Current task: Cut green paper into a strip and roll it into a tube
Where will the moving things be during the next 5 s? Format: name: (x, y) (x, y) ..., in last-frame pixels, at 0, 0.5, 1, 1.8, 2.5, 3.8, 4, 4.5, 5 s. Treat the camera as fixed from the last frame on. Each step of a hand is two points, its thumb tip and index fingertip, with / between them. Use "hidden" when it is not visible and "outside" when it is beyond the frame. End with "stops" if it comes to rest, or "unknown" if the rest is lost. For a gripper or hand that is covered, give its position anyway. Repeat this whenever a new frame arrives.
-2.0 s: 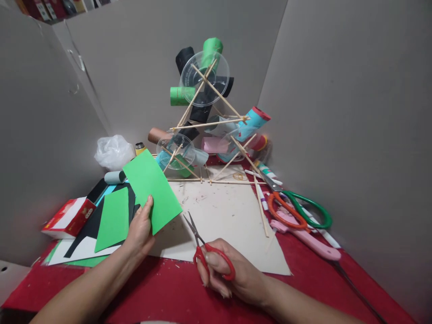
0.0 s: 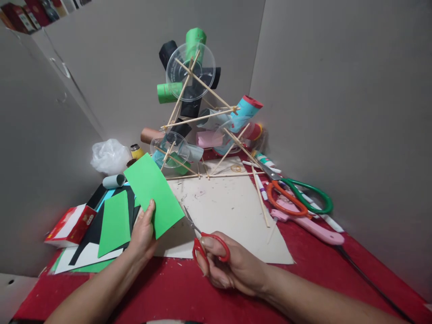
green paper sheet: (154, 193) (152, 195) (146, 194) (151, 198) (156, 199) (164, 208) (165, 209) (164, 208) (168, 208)
left hand: (156, 202)/(159, 200) (158, 205)/(161, 201) (153, 205)/(155, 201) (156, 205)/(159, 201) (154, 207)/(159, 201) (163, 214)/(173, 211) (165, 216)/(176, 213) (164, 213)/(175, 212) (164, 211)/(173, 209)
right hand: (200, 236)/(205, 273) (198, 236)/(203, 272) (197, 240)/(208, 274) (200, 238)/(206, 272) (201, 238)/(208, 273) (203, 235)/(207, 273) (203, 236)/(209, 272) (208, 227)/(217, 261) (206, 232)/(217, 261)

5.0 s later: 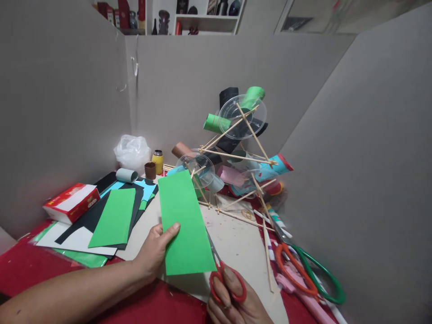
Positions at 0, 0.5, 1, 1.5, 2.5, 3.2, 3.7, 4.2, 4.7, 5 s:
green paper sheet: (184, 223) (182, 226) (182, 228) (182, 228) (183, 230) (183, 233) (183, 235) (183, 237) (184, 233) (184, 232)
small red-handled scissors: (221, 269) (218, 268) (216, 267) (215, 267) (217, 262) (220, 261) (220, 261) (223, 257) (219, 256) (218, 255)
left hand: (182, 225)/(187, 226) (177, 221)/(183, 221) (177, 225)/(184, 224) (179, 226)/(185, 225) (183, 230)/(186, 228) (184, 232)/(185, 228) (187, 235)/(187, 233) (187, 238)/(188, 238) (187, 234)/(188, 234) (185, 232)/(186, 230)
right hand: (226, 267)/(227, 303) (223, 264)/(223, 304) (222, 264)/(219, 300) (221, 264)/(218, 304) (223, 260)/(220, 297) (225, 258)/(227, 294) (225, 255)/(224, 290) (228, 251)/(224, 286) (224, 253)/(215, 279) (221, 253)/(216, 278)

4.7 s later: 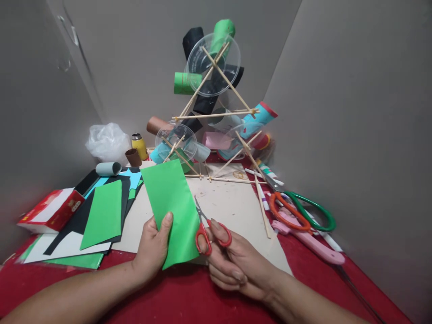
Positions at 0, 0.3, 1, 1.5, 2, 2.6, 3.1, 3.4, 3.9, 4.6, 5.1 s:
green paper sheet: (172, 212) (171, 211) (175, 217) (177, 218) (176, 218) (176, 219) (177, 218) (175, 216) (176, 216) (174, 220) (184, 213)
small red-handled scissors: (206, 225) (205, 224) (212, 222) (213, 220) (214, 222) (214, 221) (215, 221) (216, 219) (216, 219) (208, 225) (210, 221)
left hand: (174, 213)/(178, 212) (171, 211)/(176, 209) (175, 215)/(177, 212) (178, 217)/(180, 213) (179, 217)/(181, 215) (182, 219)/(180, 215) (182, 217)/(180, 215) (183, 217)/(179, 215) (181, 215)/(182, 211) (170, 203)/(169, 200) (170, 201)/(171, 199)
right hand: (212, 220)/(205, 249) (209, 222)/(207, 247) (218, 215)/(220, 247) (217, 215)/(217, 249) (215, 218)/(215, 247) (217, 218)/(217, 246) (217, 218)/(218, 245) (220, 215)/(219, 244) (219, 213)/(221, 242) (209, 221)/(210, 252) (207, 224)/(211, 247)

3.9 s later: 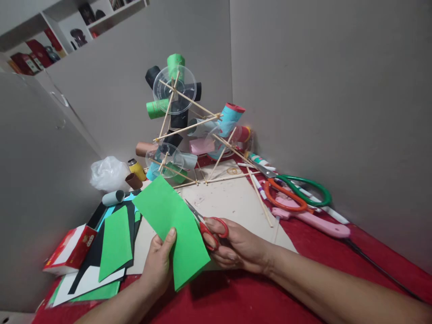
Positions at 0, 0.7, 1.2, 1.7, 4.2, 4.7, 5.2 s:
green paper sheet: (175, 229) (175, 234) (180, 225) (174, 230) (171, 254) (174, 257) (168, 274)
small red-handled scissors: (205, 224) (200, 231) (201, 227) (198, 236) (203, 257) (203, 261) (206, 268)
left hand: (178, 228)/(181, 223) (167, 219)/(168, 216) (167, 217)/(170, 214) (156, 210)/(155, 211) (131, 222)/(133, 221) (141, 216)/(140, 215) (142, 225)/(144, 224)
right hand: (204, 218)/(213, 245) (198, 228)/(207, 257) (197, 231)/(209, 252) (192, 245)/(209, 255) (195, 273)/(219, 277) (194, 276)/(220, 282) (203, 292)/(227, 296)

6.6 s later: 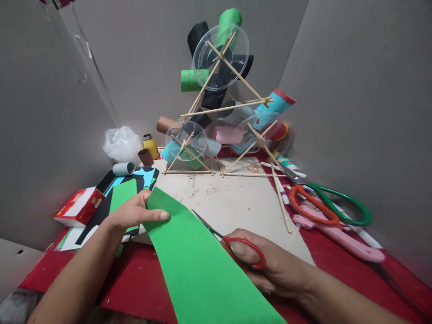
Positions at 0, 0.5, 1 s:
green paper sheet: (199, 265) (194, 265) (185, 252)

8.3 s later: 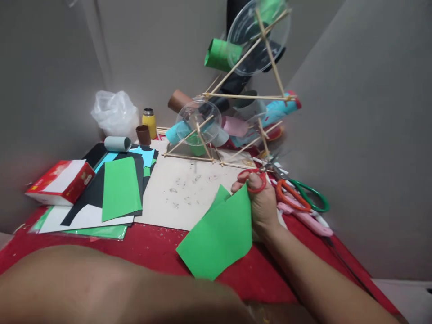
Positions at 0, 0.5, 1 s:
green paper sheet: (219, 234) (293, 262) (305, 271)
small red-handled scissors: (260, 174) (423, 141) (363, 159)
right hand: (250, 172)/(243, 178) (429, 136)/(342, 152) (363, 153)/(314, 165)

